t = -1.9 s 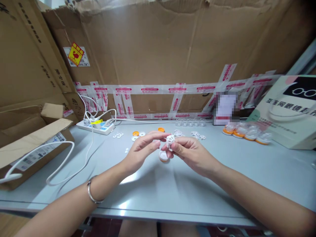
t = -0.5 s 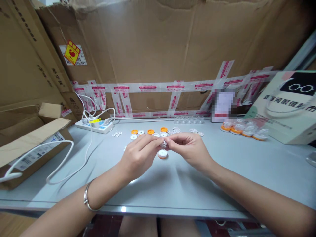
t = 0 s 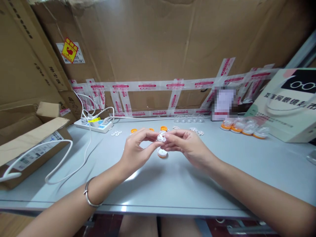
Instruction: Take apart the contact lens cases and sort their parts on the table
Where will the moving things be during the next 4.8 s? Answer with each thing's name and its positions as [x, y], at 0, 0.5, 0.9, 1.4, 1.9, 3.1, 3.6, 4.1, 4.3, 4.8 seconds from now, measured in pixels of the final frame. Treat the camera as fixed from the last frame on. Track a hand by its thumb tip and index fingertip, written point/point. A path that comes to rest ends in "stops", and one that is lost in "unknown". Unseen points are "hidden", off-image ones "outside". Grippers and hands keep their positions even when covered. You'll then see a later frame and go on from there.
white lens basket holder: [161, 138] [160, 137] [148, 127] [149, 128] [147, 128] [155, 132] [159, 135] stops
small white basket lid: hidden [164, 136] [186, 119] [177, 126] hidden hidden hidden hidden hidden hidden
left hand: [162, 143]/[161, 138] [162, 141]/[159, 136] [152, 130]/[150, 126] [151, 129]/[152, 126] [149, 130]/[151, 126] [153, 133]/[158, 130] [154, 136]/[160, 134] [154, 138]/[160, 137] stops
right hand: [163, 136]/[161, 138] [161, 140]/[164, 141] [184, 119]/[187, 119] [177, 126]/[176, 126] [166, 131]/[157, 129] [157, 129]/[153, 130] [157, 134]/[156, 135] stops

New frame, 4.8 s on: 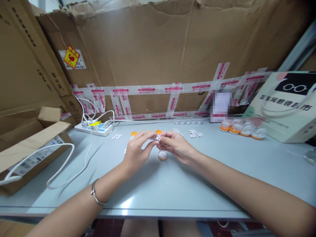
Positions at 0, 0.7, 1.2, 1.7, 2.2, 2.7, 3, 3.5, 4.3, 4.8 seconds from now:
white lens basket holder: [157, 139] [150, 130] [157, 138] [198, 128] hidden hidden hidden hidden hidden hidden
white round cap insert: [162, 155] [162, 155] [162, 155] [162, 155] [162, 154] [162, 152] [166, 137] [159, 143] stops
small white basket lid: [159, 138] [176, 131] hidden hidden hidden hidden hidden hidden hidden hidden
tiny white gear: hidden hidden hidden hidden hidden hidden [158, 158] [157, 159] [160, 159] [147, 154]
left hand: [156, 141]/[159, 138] [151, 132]/[151, 129] [157, 138]/[157, 136] [158, 140]/[157, 141] [162, 163]/[158, 150] [164, 161]/[160, 155] [160, 163]/[159, 156] [160, 163]/[159, 156] [157, 158]/[159, 157] [160, 161]/[160, 160]
right hand: [156, 138]/[157, 139] [176, 132]/[176, 132] [156, 137]/[156, 135] [196, 125]/[198, 125] [173, 144]/[174, 138] [163, 160]/[163, 154] [165, 142]/[163, 138] [159, 147]/[157, 141] [161, 164]/[161, 159] [164, 165]/[163, 162]

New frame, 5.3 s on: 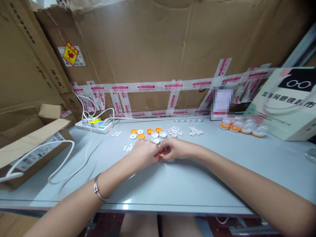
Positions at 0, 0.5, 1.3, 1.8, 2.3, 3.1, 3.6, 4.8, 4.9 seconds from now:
tiny white gear: [135, 147] [125, 144] [128, 145] hidden hidden hidden hidden hidden hidden
tiny white gear: hidden hidden [158, 154] hidden hidden [142, 142] [129, 148] hidden hidden
left hand: [157, 156]/[154, 157] [123, 142]/[125, 144] [127, 144]/[129, 146] [158, 153]/[159, 154] [161, 154]/[163, 154] [141, 143]/[141, 145] [129, 145]/[126, 148] [159, 159]/[160, 156] [159, 158]/[159, 156]
right hand: [162, 160]/[162, 159] [163, 162]/[158, 156] [160, 161]/[155, 154] [161, 159]/[159, 156] [161, 161]/[162, 157] [159, 162]/[155, 154] [159, 162]/[155, 153] [160, 160]/[158, 154] [159, 159]/[158, 154]

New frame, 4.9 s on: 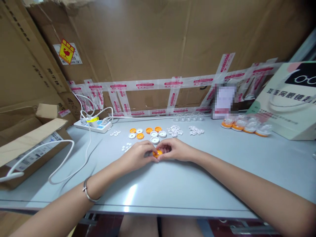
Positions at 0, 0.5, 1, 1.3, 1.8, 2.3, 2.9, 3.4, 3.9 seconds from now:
orange round cap: [157, 153] [158, 151] [133, 130] stops
small white gear wheel: hidden hidden [157, 155] [157, 155] [158, 155] [152, 149] [110, 132] stops
left hand: [157, 159]/[158, 156] [154, 154]/[156, 156] [130, 129]/[132, 131] [134, 132]/[136, 133] [156, 155]/[158, 157] [149, 148]/[148, 151] [105, 131]/[109, 133] [109, 130]/[114, 130] [108, 129]/[112, 130]
right hand: [157, 160]/[156, 155] [157, 157]/[156, 150] [157, 150]/[156, 147] [159, 147]/[157, 148] [159, 148]/[158, 150] [159, 148]/[158, 150] [164, 136]/[163, 139] [225, 113]/[226, 112] [225, 121]/[227, 118]

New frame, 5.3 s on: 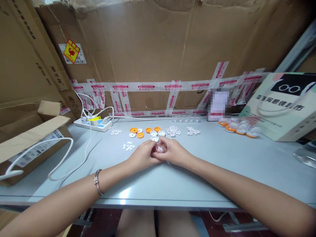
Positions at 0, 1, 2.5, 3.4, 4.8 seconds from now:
clear plastic case cup: [160, 149] [169, 115] [168, 120] stops
white lens basket holder: [160, 149] [159, 149] [159, 150] [158, 135] [164, 137]
left hand: [161, 159]/[157, 154] [161, 158]/[158, 156] [161, 159]/[160, 155] [156, 137]/[162, 131] [160, 141]/[164, 138]
right hand: [154, 155]/[161, 149] [168, 118]/[167, 112] [162, 150]/[156, 151] [158, 136]/[164, 130] [165, 135]/[163, 137]

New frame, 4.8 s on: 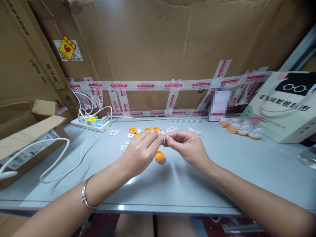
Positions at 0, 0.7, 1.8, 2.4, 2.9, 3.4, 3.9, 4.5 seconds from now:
white lens basket holder: [163, 140] [160, 139] [147, 128] [151, 132] [160, 136] [160, 141] [162, 143] [151, 131]
small white basket lid: hidden [163, 139] [178, 124] hidden hidden hidden hidden hidden
small white basket lid: hidden hidden hidden hidden hidden hidden [163, 142] [176, 123]
left hand: [159, 143]/[163, 141] [160, 143]/[162, 139] [150, 132]/[150, 127] [153, 134]/[153, 127] [158, 139]/[162, 133] [156, 143]/[161, 141] [158, 144]/[162, 143] [152, 135]/[152, 131]
right hand: [164, 138]/[162, 140] [161, 139]/[165, 141] [177, 124]/[177, 126] [166, 128]/[166, 129] [159, 138]/[160, 135] [161, 139]/[157, 140] [161, 140]/[157, 140] [175, 123]/[175, 124]

